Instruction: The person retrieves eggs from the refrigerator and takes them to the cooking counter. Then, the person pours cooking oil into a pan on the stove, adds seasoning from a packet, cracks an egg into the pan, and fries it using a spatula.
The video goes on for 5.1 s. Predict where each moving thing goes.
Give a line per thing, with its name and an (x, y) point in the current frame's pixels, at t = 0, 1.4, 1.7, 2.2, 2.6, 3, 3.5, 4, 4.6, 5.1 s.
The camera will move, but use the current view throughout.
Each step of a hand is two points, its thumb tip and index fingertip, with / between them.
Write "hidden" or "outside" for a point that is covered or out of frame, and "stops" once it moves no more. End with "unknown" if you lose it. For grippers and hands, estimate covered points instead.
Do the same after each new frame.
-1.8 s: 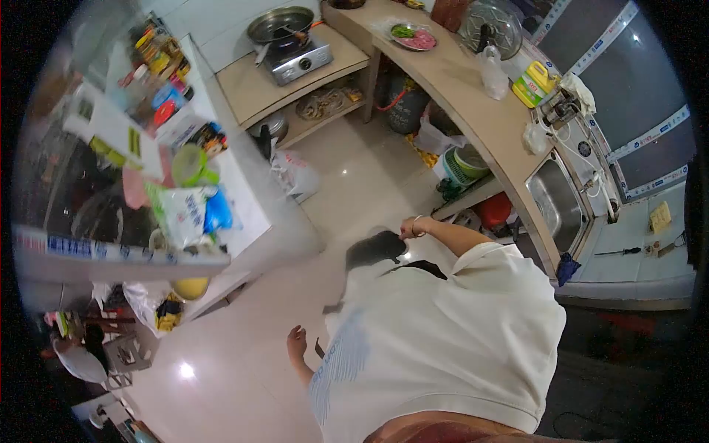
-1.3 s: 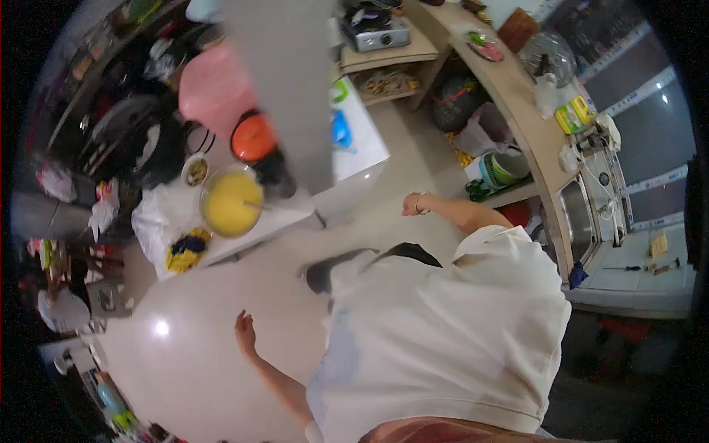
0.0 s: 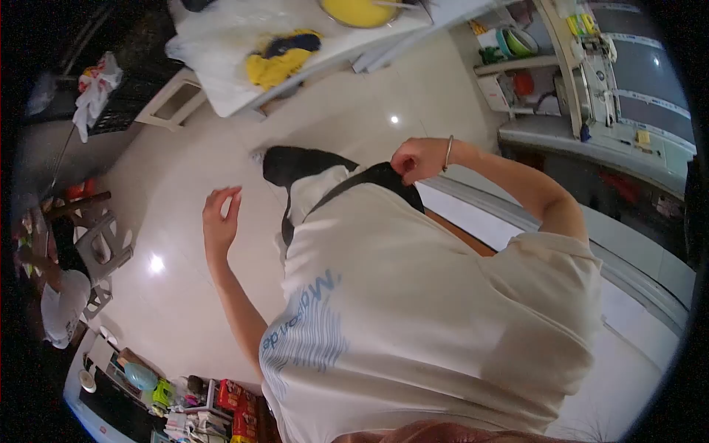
left hand: (237, 195)/(238, 190) (97, 255)/(98, 252) (68, 242)/(68, 239) unknown
right hand: (407, 184)/(412, 176) (98, 228)/(102, 220) (74, 190)/(80, 187) (55, 208)/(59, 207) (57, 269)/(62, 269) (84, 306)/(89, 304) (93, 324)/(97, 321) (59, 313)/(59, 305) (48, 309)/(51, 286) (44, 319)/(47, 315)

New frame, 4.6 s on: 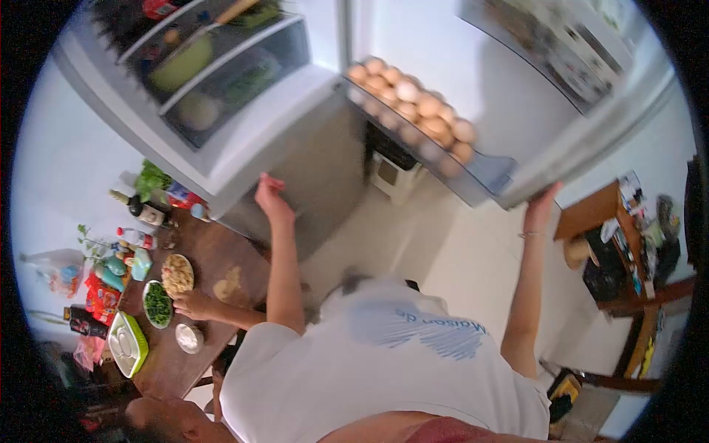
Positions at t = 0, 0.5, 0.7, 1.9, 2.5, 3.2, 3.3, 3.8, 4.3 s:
silver refrigerator door: (487, 94) (471, 78) stops
pale cream egg: (407, 91) (407, 91) (407, 91) (407, 91) (417, 90) (367, 103) (371, 120) (377, 136) (384, 140)
brown egg: (429, 105) (429, 105) (429, 105) (429, 105) (429, 105) (440, 105) (439, 104) (441, 107) (381, 170)
left hand: (261, 176)/(274, 186) (296, 144)/(297, 160) (324, 125)/(322, 134) (408, 87)/(414, 70) (413, 97)/(427, 80) (348, 89)/(378, 91) (353, 104)/(378, 108) (368, 123)/(385, 126) (365, 127)/(398, 130)
right hand: (561, 186)/(547, 171) (573, 183)/(572, 177) (546, 152)/(548, 151) (489, 123)/(488, 116) (489, 115)/(487, 107) (453, 104)/(451, 88) (444, 102)/(448, 90) (440, 111)/(442, 93) (395, 167)/(393, 151)

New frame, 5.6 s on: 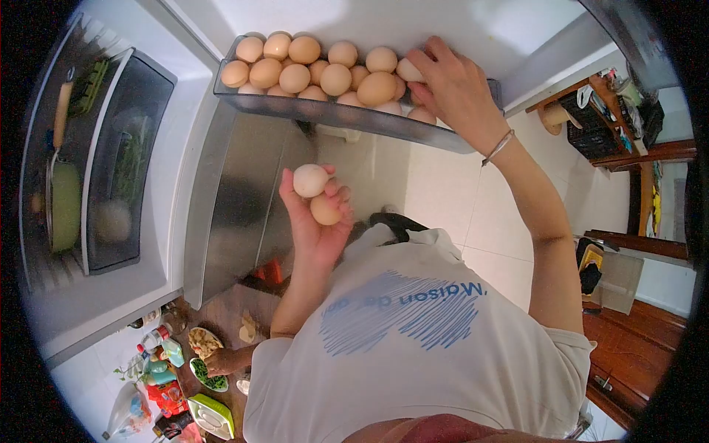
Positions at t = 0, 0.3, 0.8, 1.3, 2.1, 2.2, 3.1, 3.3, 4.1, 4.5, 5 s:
silver refrigerator door: (404, 24) (404, 24) (404, 24) (404, 24) (404, 24) (404, 24) (404, 24) (397, 22) (388, 177) (165, 235) (117, 129)
pale cream egg: (310, 179) (311, 184) (311, 187) (298, 187) (272, 189) (270, 191) (319, 181) (343, 204) (472, 238) (361, 276) (190, 234)
brown egg: (326, 209) (326, 213) (327, 214) (315, 212) (292, 213) (289, 212) (330, 209) (351, 228) (469, 255) (366, 269) (205, 236)
pale cream egg: (411, 70) (413, 71) (419, 72) (414, 71) (405, 71) (403, 71) (589, 144) (566, 109) (540, 212) (543, 167) (530, 92)
left hand: (284, 172)/(327, 169) (286, 177)/(327, 174) (286, 178)/(327, 177) (275, 179)/(312, 175) (253, 184)/(286, 179) (250, 185)/(283, 179) (298, 170)/(337, 174) (323, 193)/(360, 197) (460, 231)/(480, 236) (361, 294)/(344, 265) (188, 234)/(175, 251)
right hand: (423, 84)/(420, 60) (421, 83)/(416, 56) (423, 88)/(423, 57) (364, 58)/(354, 48) (384, 40)/(367, 26) (409, 60)/(391, 37) (607, 152)/(585, 126) (582, 119)/(563, 103) (554, 199)/(536, 199) (552, 159)/(536, 157) (537, 86)/(526, 86)

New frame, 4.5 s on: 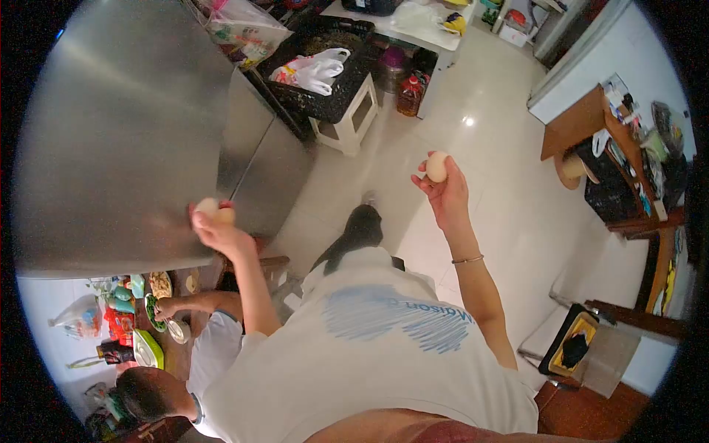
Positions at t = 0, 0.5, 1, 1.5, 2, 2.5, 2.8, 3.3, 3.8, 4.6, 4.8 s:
silver refrigerator door: (122, 144) (136, 97) (175, 40) (175, 40) hidden hidden hidden hidden hidden hidden hidden
pale cream egg: (206, 209) (155, 173) (403, 28) outside outside outside outside outside outside outside outside
brown egg: (225, 216) (166, 180) (409, 41) outside outside outside outside outside outside outside outside
pale cream egg: (438, 166) (481, 103) (524, 81) (545, 49) (565, 45) (556, 14) outside outside outside outside outside
left hand: (194, 215)/(206, 203) (152, 169)/(145, 180) (394, 21)/(402, 26) outside outside outside outside outside outside outside outside
right hand: (450, 156)/(430, 155) (489, 95)/(477, 97) (531, 76)/(523, 78) (548, 46)/(542, 46) (568, 43)/(563, 43) (557, 12)/(554, 13) outside outside outside outside outside

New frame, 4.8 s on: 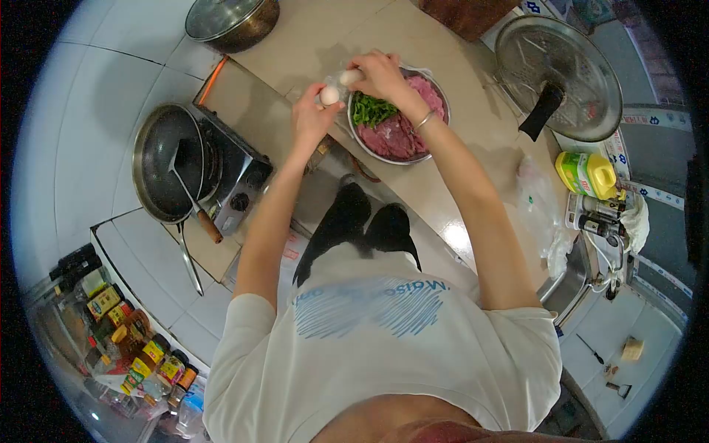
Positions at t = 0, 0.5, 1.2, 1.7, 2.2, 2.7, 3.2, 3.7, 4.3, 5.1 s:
pale cream egg: (329, 95) (338, 77) (346, 76) stops
brown egg: (318, 105) (322, 96) (327, 85) (335, 88) stops
pale cream egg: (350, 78) (354, 68) hidden hidden (365, 60) stops
clear cooking oil bottle with yellow handle: (131, 334) (131, 334) (131, 334) (131, 334) (131, 334) (131, 334) (131, 334) (125, 337) (149, 309) (181, 225)
small yellow bottle cap: hidden hidden hidden hidden hidden hidden hidden (104, 352) (117, 345) (124, 276)
left hand: (342, 104)/(325, 87) (344, 88)/(337, 68) (344, 89)/(332, 62) (342, 89)/(336, 58) (334, 116)/(315, 93) (306, 301)/(284, 294) (287, 325)/(274, 320) (267, 330)/(261, 325) (135, 363)/(124, 364) (128, 262)/(122, 253)
right hand: (353, 87)/(351, 69) (358, 75)/(352, 63) (352, 73)/(342, 62) (352, 77)/(343, 66) (363, 81)/(362, 72) (267, 230)/(273, 226) (147, 352)/(143, 350) (120, 347)/(119, 336) (133, 323)/(138, 313) (157, 236)/(166, 226)

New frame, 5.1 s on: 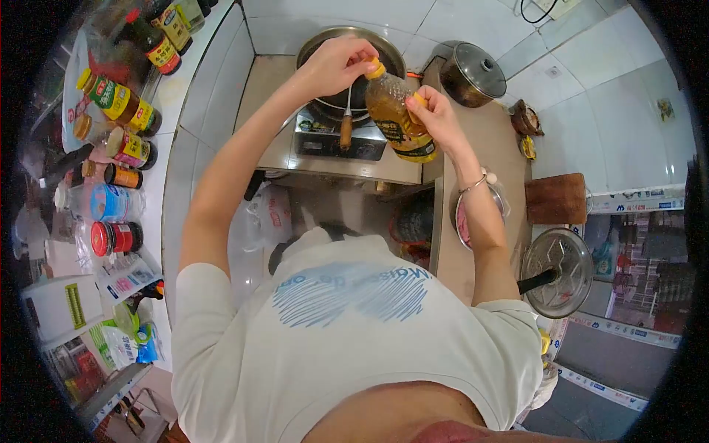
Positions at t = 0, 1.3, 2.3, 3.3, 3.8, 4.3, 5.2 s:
clear cooking oil bottle with yellow handle: (399, 115) (400, 85) (418, 73) (420, 79) (411, 87) (407, 91) (347, 116)
small yellow bottle cap: (372, 64) hidden hidden (249, 190) (248, 181) (254, 162) (290, 79)
left hand: (373, 66)/(374, 58) (227, 201)/(228, 201) (229, 209)/(230, 209) (255, 192)/(254, 186) (253, 184)/(252, 174) (261, 166)/(258, 155) (289, 84)/(296, 65)
right hand: (406, 99)/(415, 107) (378, 62)/(399, 67) (399, 41)/(420, 52) (434, 50)/(440, 65) (420, 56)/(428, 71) (410, 62)/(419, 76) (341, 100)/(358, 106)

